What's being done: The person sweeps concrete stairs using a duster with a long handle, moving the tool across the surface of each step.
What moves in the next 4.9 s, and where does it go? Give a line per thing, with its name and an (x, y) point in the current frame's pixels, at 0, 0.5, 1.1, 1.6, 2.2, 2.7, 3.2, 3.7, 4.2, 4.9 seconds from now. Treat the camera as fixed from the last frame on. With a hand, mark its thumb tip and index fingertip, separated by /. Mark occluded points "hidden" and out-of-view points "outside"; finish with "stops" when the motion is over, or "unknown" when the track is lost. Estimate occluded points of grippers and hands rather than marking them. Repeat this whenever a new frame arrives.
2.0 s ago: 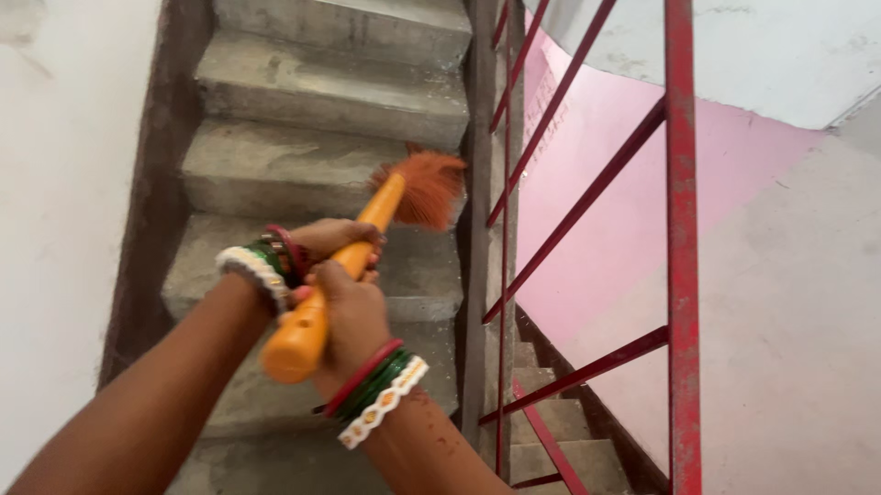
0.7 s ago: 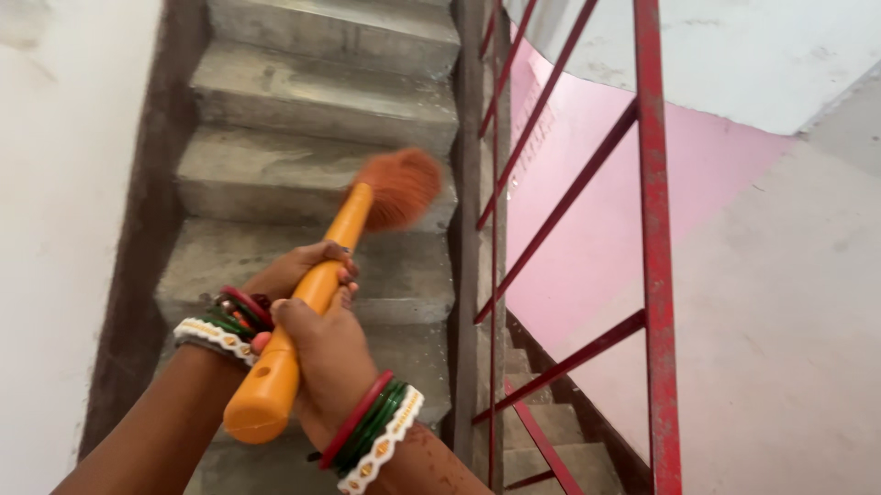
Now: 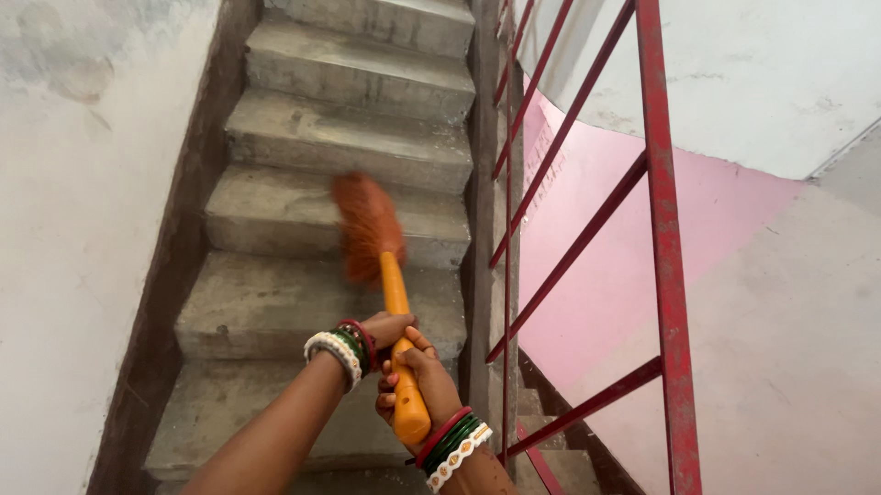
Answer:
orange-handled duster broom: (394, 285) (353, 292) (318, 263) (451, 273) (254, 242) (356, 277) (330, 244) (323, 282) (389, 266) (332, 246)
left hand: (413, 316)/(415, 332) (333, 326)/(341, 342) (363, 282)/(370, 295) (462, 289)/(453, 308) (271, 274)/(280, 289) (384, 307)/(383, 312) (342, 283)/(343, 287) (349, 319)/(343, 316) (387, 301)/(387, 296) (357, 288)/(351, 284)
right hand: (401, 354)/(404, 329) (250, 374)/(278, 327) (372, 317)/(357, 304) (436, 302)/(437, 286) (217, 310)/(210, 289) (366, 346)/(360, 340) (285, 333)/(282, 313) (324, 365)/(321, 344) (316, 344)/(326, 320) (330, 329)/(329, 309)

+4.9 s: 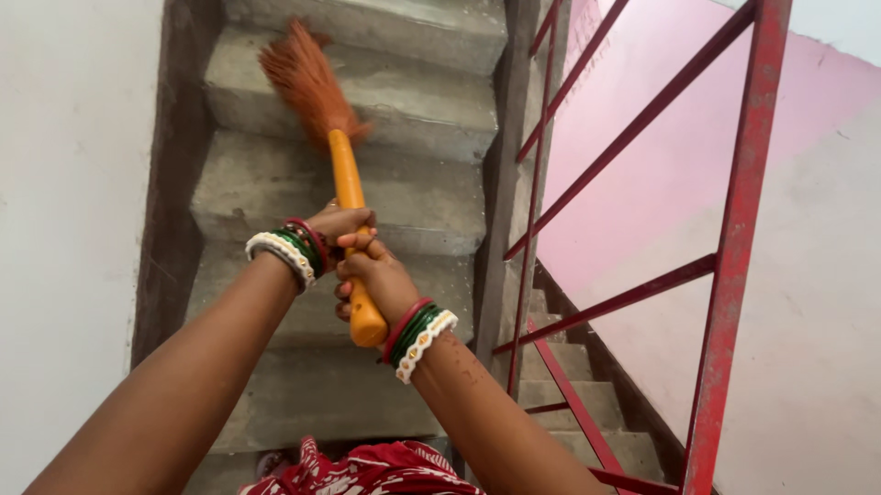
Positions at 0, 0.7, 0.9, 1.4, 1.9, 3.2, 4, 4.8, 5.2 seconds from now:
orange-handled duster broom: (346, 172) (365, 151) (320, 147) (388, 178) (374, 235) (442, 213) (323, 200) (317, 208) (284, 203)
left hand: (372, 219)/(366, 213) (373, 191)/(370, 182) (348, 184)/(344, 181) (403, 218)/(398, 217) (381, 268)/(379, 281) (411, 244)/(408, 259) (348, 226)/(357, 234) (301, 268)/(310, 291) (299, 242)/(304, 252)
right hand: (341, 266)/(341, 244) (324, 255)/(327, 226) (324, 243)/(320, 218) (374, 261)/(370, 238) (402, 241)/(389, 257) (417, 210)/(434, 196) (320, 205)/(315, 193) (292, 203)/(293, 179) (275, 213)/(267, 197)

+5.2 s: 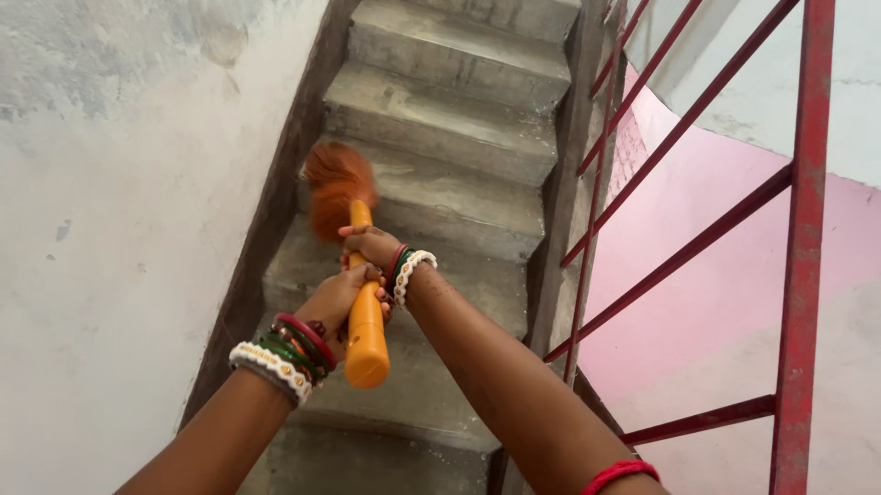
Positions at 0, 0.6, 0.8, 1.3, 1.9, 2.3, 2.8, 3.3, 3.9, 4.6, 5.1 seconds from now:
orange-handled duster broom: (361, 237) (461, 255) (413, 251) (346, 238) (461, 257) (403, 232) (384, 246) (467, 281) (353, 228) (479, 265) (404, 253)
left hand: (375, 267)/(378, 277) (444, 285)/(439, 300) (382, 301)/(387, 323) (355, 278)/(359, 288) (455, 281)/(454, 293) (386, 289)/(393, 303) (389, 283)/(391, 294) (440, 310)/(430, 322) (373, 285)/(376, 297) (473, 295)/(471, 304) (355, 304)/(361, 319)
right hand: (348, 247)/(341, 233) (438, 249)/(444, 237) (389, 250)/(399, 231) (329, 247)/(327, 234) (449, 253)/(455, 240) (382, 234)/(388, 216) (371, 254)/(372, 238) (448, 277)/(459, 264) (345, 239)/(347, 224) (465, 266)/(471, 255) (381, 253)/(394, 238)

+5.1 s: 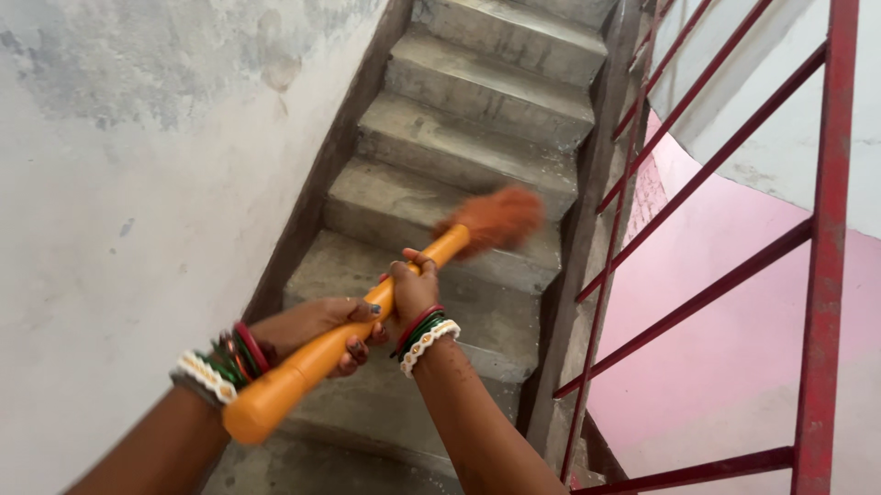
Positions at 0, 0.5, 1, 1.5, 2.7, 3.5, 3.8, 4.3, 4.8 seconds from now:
orange-handled duster broom: (420, 267) (406, 296) (474, 318) (378, 269) (415, 257) (448, 277) (490, 298) (376, 263) (387, 286)
left hand: (372, 309)/(376, 324) (401, 354)/(398, 367) (428, 348)/(425, 364) (373, 330)/(375, 336) (384, 316)/(392, 322) (454, 318)/(451, 328) (472, 326)/(465, 336) (307, 299)/(306, 326) (381, 343)/(379, 355)
right hand: (397, 266)/(410, 253) (391, 305)/(394, 294) (454, 313)/(463, 303) (366, 277)/(368, 266) (395, 269)/(398, 258) (438, 284)/(439, 274) (475, 294)/(483, 286) (350, 260)/(367, 246) (372, 300)/(375, 289)

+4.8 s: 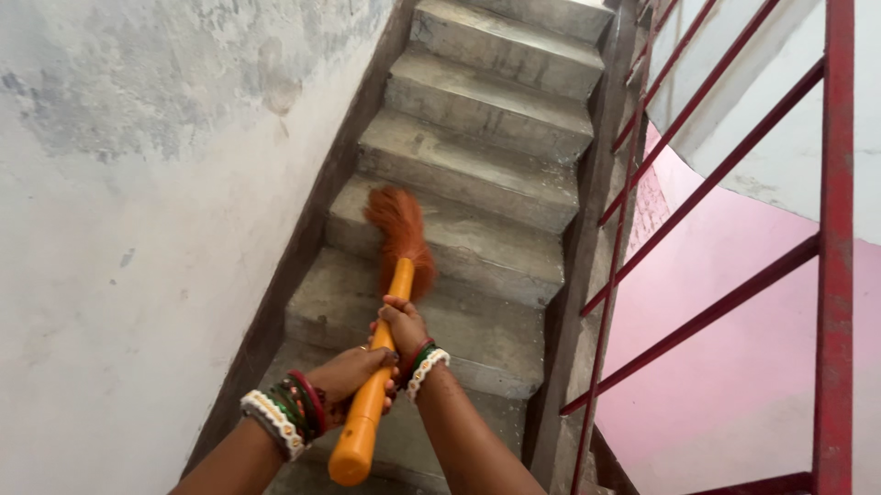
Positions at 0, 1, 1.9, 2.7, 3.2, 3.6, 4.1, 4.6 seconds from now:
orange-handled duster broom: (398, 297) (459, 252) (436, 217) (428, 159) (430, 207) (491, 205) (427, 161) (450, 213)
left hand: (395, 354)/(394, 366) (453, 308)/(454, 319) (448, 247)/(452, 260) (430, 179)/(431, 191) (452, 217)/(455, 225) (501, 218)/(501, 225) (442, 179)/(445, 189) (481, 233)/(483, 240)
right hand: (382, 311)/(385, 300) (442, 244)/(443, 231) (426, 226)/(425, 221) (415, 166)/(414, 161) (420, 216)/(417, 213) (475, 211)/(472, 206) (412, 167)/(409, 162) (447, 224)/(442, 220)

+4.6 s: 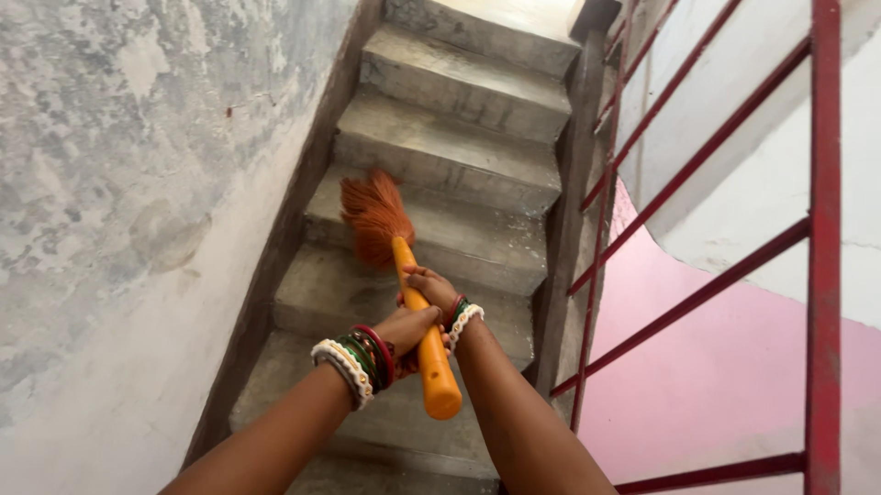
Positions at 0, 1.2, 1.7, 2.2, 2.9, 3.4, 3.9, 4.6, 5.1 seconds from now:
orange-handled duster broom: (409, 275) (404, 282) (437, 268) (389, 272) (443, 279) (394, 280) (453, 298) (396, 291) (453, 298)
left hand: (438, 314)/(441, 320) (426, 317)/(429, 324) (437, 303)/(437, 315) (405, 301)/(404, 312) (433, 327)/(432, 338) (422, 313)/(420, 320) (460, 341)/(458, 348) (421, 340)/(420, 343) (460, 348)/(458, 352)
right hand: (409, 277)/(405, 269) (397, 278)/(392, 271) (427, 262)/(428, 253) (380, 262)/(377, 256) (428, 266)/(431, 257) (390, 266)/(386, 259) (446, 289)/(449, 281) (391, 286)/(387, 280) (449, 296)/(451, 286)

